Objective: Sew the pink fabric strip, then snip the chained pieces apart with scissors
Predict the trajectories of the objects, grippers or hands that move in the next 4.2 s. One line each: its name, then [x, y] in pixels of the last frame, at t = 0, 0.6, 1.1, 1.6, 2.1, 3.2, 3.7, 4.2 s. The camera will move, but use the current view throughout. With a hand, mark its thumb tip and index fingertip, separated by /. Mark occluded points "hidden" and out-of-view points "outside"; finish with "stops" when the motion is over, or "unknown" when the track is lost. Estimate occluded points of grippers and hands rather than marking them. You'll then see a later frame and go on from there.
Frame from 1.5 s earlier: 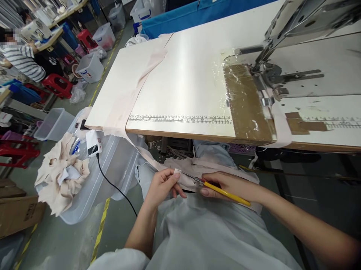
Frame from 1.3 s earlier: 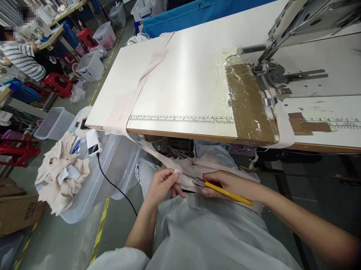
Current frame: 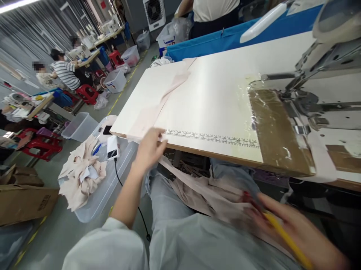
scissors with yellow and red handles: hidden hidden [234, 218] [228, 211] [227, 210] [248, 219] [236, 214] [228, 212]
chain of pink fabric pieces: [153, 117] [163, 137] [191, 132] [192, 132] [193, 132] [189, 120] [192, 125] [189, 125]
left hand: [166, 141]/[166, 134] [158, 130]/[160, 136] [196, 195]/[194, 198] [195, 192]/[193, 197] [198, 194]/[195, 200] [181, 189]/[182, 190] [201, 196]/[197, 200] [196, 191]/[193, 198]

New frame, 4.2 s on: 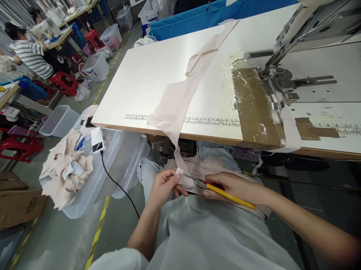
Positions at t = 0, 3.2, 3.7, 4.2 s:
scissors with yellow and red handles: [212, 187] hidden hidden [217, 183]
chain of pink fabric pieces: [175, 109] hidden hidden [180, 117]

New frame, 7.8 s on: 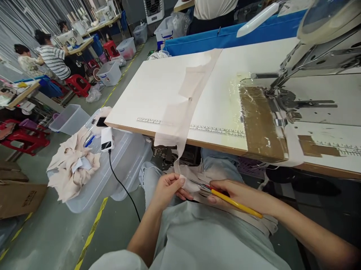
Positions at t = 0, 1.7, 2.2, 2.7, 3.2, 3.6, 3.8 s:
scissors with yellow and red handles: hidden [266, 212] [248, 210] [235, 208] [217, 199] [212, 196] [211, 196]
chain of pink fabric pieces: [179, 120] [181, 107] [173, 128] [181, 125] stops
left hand: [188, 177]/[186, 184] [190, 129]/[192, 125] [174, 126]/[174, 132] [187, 183]/[185, 187] [184, 183]/[184, 190] stops

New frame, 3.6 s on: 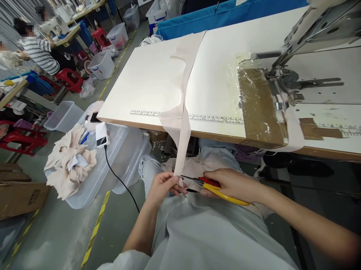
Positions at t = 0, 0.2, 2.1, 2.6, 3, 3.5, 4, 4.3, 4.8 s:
scissors with yellow and red handles: [209, 185] [209, 185] hidden hidden [298, 204] [241, 196] [225, 190] [220, 188] [215, 188]
chain of pink fabric pieces: [178, 118] [178, 118] [178, 109] [178, 109] [174, 110] [152, 111] stops

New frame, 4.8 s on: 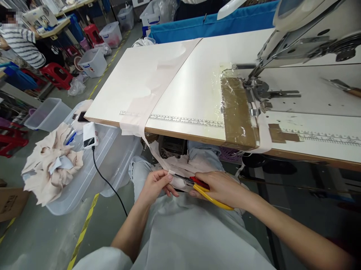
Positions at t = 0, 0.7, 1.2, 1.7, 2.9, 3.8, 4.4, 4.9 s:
scissors with yellow and red handles: [199, 187] hidden hidden [218, 197] [193, 185] [222, 188] [201, 186] [196, 185]
chain of pink fabric pieces: [141, 111] [146, 102] [146, 126] [165, 118] [167, 120] [161, 118] [146, 112] [145, 111]
left hand: [177, 175]/[174, 182] [154, 121]/[156, 116] [142, 124]/[144, 130] [169, 173]/[169, 177] [171, 178]/[169, 183] [145, 156]/[144, 161] [169, 174]/[170, 180] [170, 174]/[169, 181]

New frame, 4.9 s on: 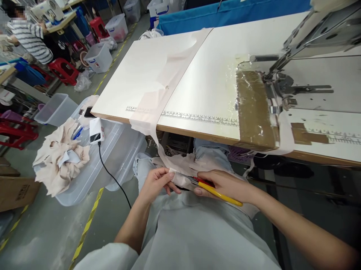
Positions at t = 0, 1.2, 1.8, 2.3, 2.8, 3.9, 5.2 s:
scissors with yellow and red handles: [204, 185] hidden hidden [214, 189] [201, 182] [215, 189] [209, 184]
chain of pink fabric pieces: [152, 107] [155, 97] [156, 123] [174, 113] [174, 114] [176, 110] [156, 109]
left hand: [177, 172]/[176, 179] [167, 122]/[170, 116] [152, 139]/[151, 144] [174, 171]/[173, 176] [173, 173]/[174, 177] [165, 149]/[159, 140] [181, 171]/[180, 177]

